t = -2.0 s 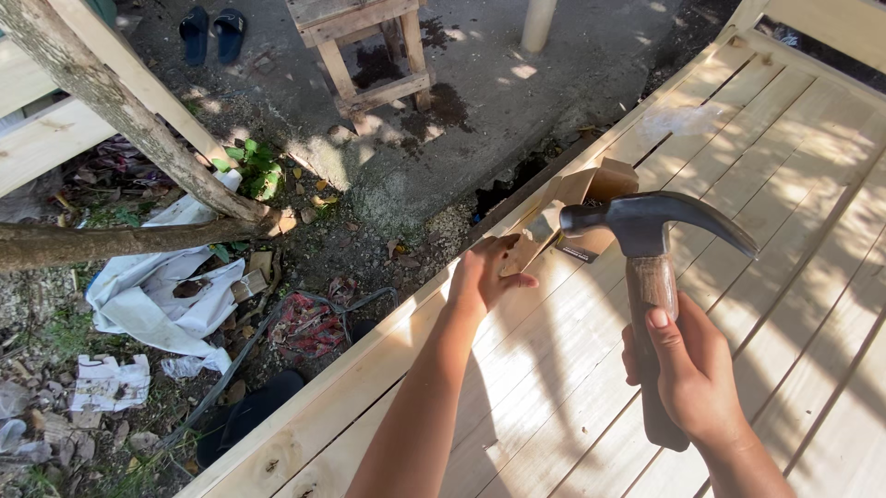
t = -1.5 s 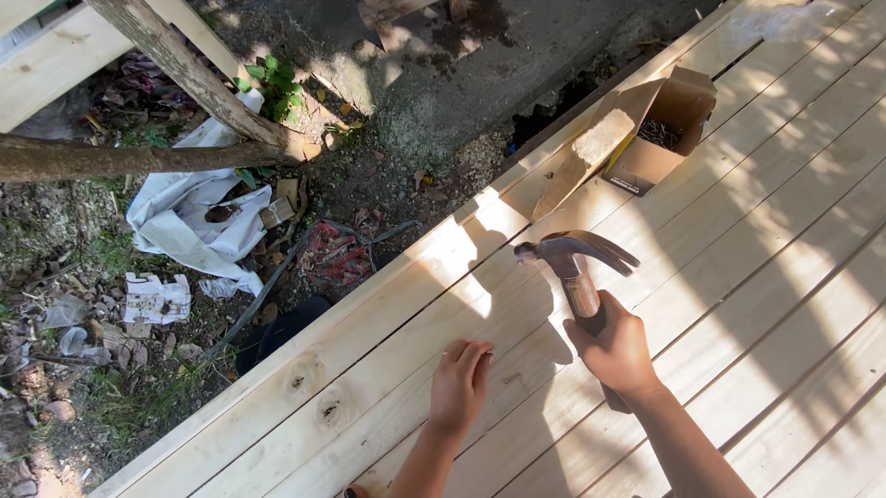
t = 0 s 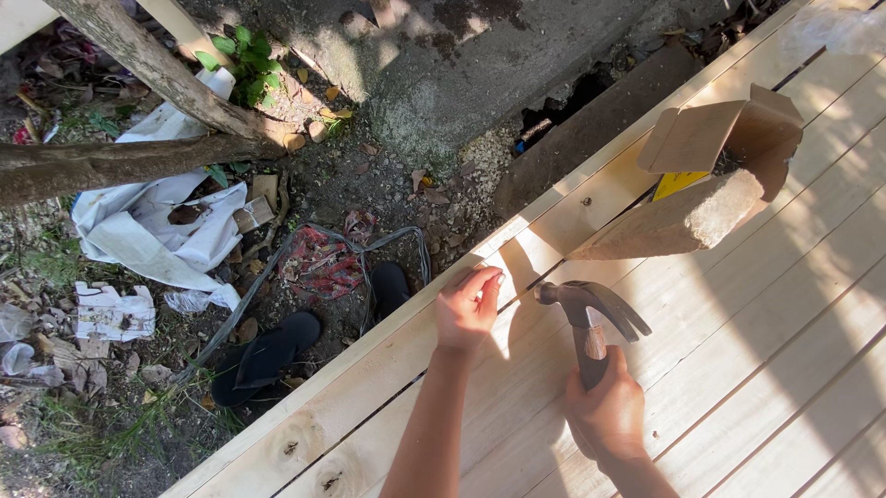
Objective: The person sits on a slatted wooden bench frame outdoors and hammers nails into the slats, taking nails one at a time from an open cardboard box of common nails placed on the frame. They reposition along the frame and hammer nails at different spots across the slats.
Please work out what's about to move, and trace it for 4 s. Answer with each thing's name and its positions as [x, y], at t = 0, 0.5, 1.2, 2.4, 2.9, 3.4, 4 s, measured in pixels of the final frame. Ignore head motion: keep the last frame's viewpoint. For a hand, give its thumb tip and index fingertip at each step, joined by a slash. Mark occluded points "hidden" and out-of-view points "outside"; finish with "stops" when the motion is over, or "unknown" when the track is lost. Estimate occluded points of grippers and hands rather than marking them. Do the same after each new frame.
claw hammer: [590, 340] [587, 341] [587, 340] [586, 341] [584, 338] [554, 303] [589, 309]
right hand: [574, 369]/[596, 361] [573, 370]/[591, 363] [571, 368]/[590, 363] [570, 367]/[590, 361] [567, 362]/[587, 348] [548, 333]/[574, 316] [575, 341]/[599, 329]

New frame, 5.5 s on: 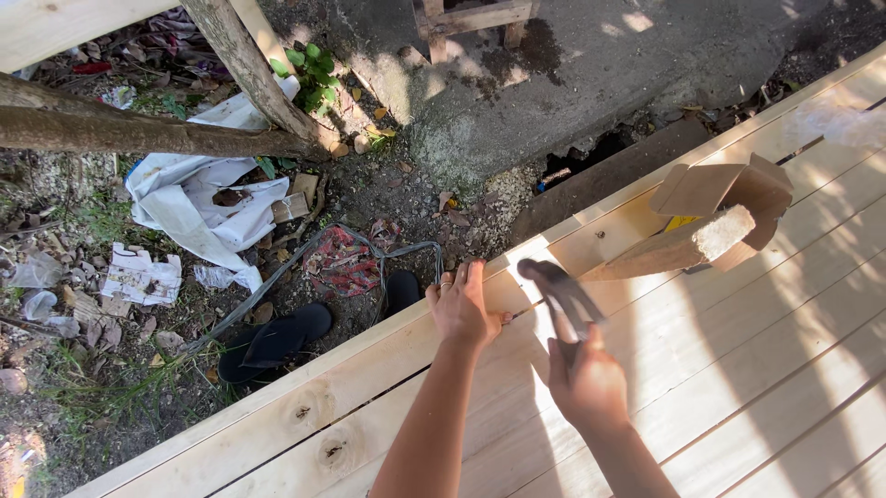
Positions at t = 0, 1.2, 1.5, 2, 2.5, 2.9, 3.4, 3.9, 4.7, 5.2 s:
claw hammer: [568, 318] [746, 208] [875, 268] outside [829, 290] [764, 278] [778, 280] [782, 281] [692, 287] [601, 394]
short wooden block: [671, 248] [671, 248] [727, 211] [811, 345] [794, 339] stops
yellow cardboard box of nails: [723, 208] [723, 208] [723, 208] [723, 208] [706, 215] [642, 271] [663, 259] stops
small steel nail: hidden hidden hidden hidden hidden hidden hidden hidden [638, 293] [506, 330]
left hand: [509, 322]/[478, 262] [544, 263]/[530, 227] [609, 230]/[605, 210] [736, 305]/[722, 308] [656, 250]/[644, 243] [555, 285]/[575, 280] [620, 244]/[611, 244] [628, 244]/[617, 255] [641, 290]/[625, 290] [513, 334]/[501, 338]
right hand: [552, 330]/[572, 313] [719, 227]/[740, 238] [816, 283]/[836, 285] outside [784, 299]/[799, 302] [728, 286]/[747, 286] [739, 295]/[754, 291] [737, 291]/[757, 296] [638, 294]/[656, 286] [582, 408]/[597, 410]

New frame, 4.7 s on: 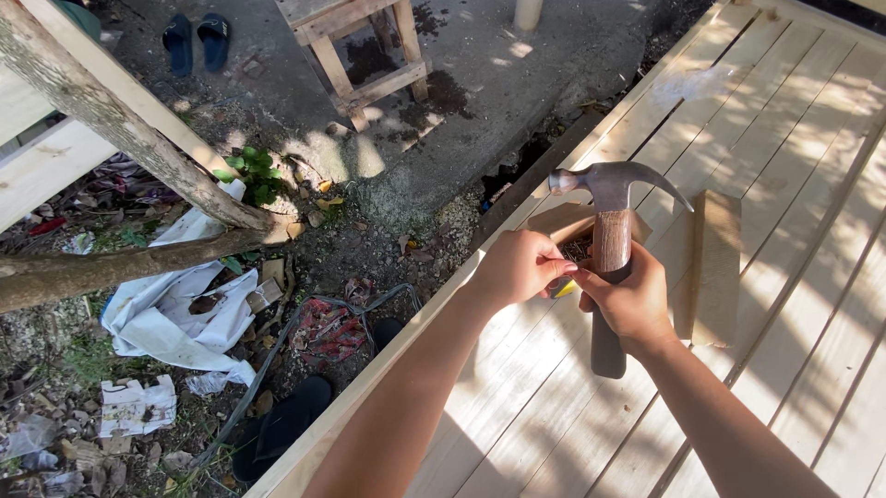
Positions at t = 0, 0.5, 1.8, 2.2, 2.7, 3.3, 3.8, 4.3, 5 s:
claw hammer: [612, 249] [587, 369] [583, 336] [582, 337] [579, 334] [578, 332] [575, 329] [548, 367] [579, 364]
small steel nail: [576, 268] [482, 335] [484, 294] [490, 297] [511, 309] [512, 312] [515, 313] [507, 315] [507, 316]
left hand: [576, 265]/[566, 270] [492, 341]/[484, 348] [479, 318]/[485, 308] [485, 322]/[487, 306] [506, 327]/[507, 325] [500, 329]/[507, 328] [506, 330]/[510, 312] [500, 327]/[501, 307] [477, 337]/[465, 307]
right hand: [573, 269]/[586, 258] [575, 388]/[590, 386] [566, 330]/[569, 352] [566, 332]/[569, 351] [563, 327]/[566, 348] [560, 326]/[564, 347] [557, 326]/[561, 346] [538, 379]/[563, 380] [559, 377]/[584, 375]

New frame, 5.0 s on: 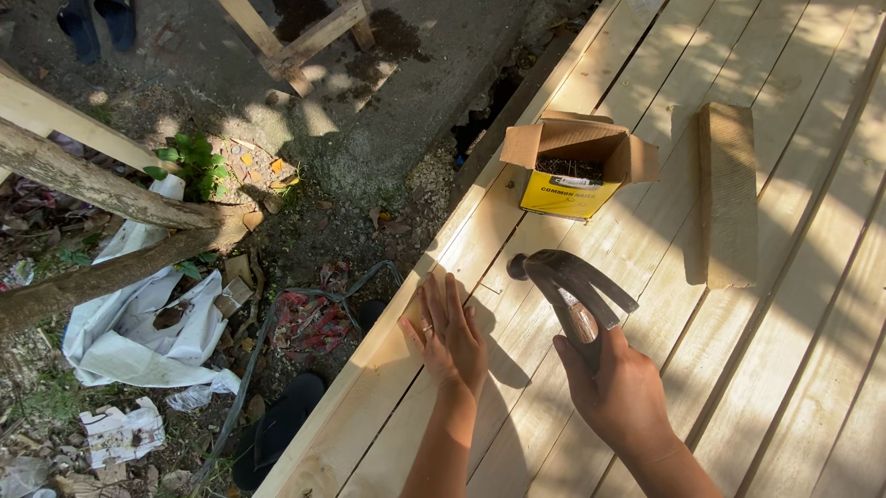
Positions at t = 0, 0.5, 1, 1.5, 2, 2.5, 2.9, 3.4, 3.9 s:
claw hammer: [581, 328] [550, 322] [584, 295] [673, 306] [659, 340] [668, 345] [659, 327] [624, 354] [635, 372]
small steel nail: hidden hidden hidden hidden hidden [577, 150] [601, 343] [577, 365] [516, 310]
left hand: [467, 310]/[449, 280] [468, 311]/[453, 285] [461, 292]/[445, 263] [562, 155]/[565, 147] [570, 142]/[560, 150] [577, 145]/[573, 127] [603, 345]/[583, 332] [573, 369]/[569, 359] [520, 309]/[515, 308]
right hand: [561, 346]/[589, 340] [544, 338]/[570, 332] [563, 318]/[587, 323] [651, 297]/[647, 319] [638, 331]/[636, 351] [643, 334]/[642, 351] [612, 340]/[629, 329] [585, 368]/[597, 350] [601, 375]/[608, 381]

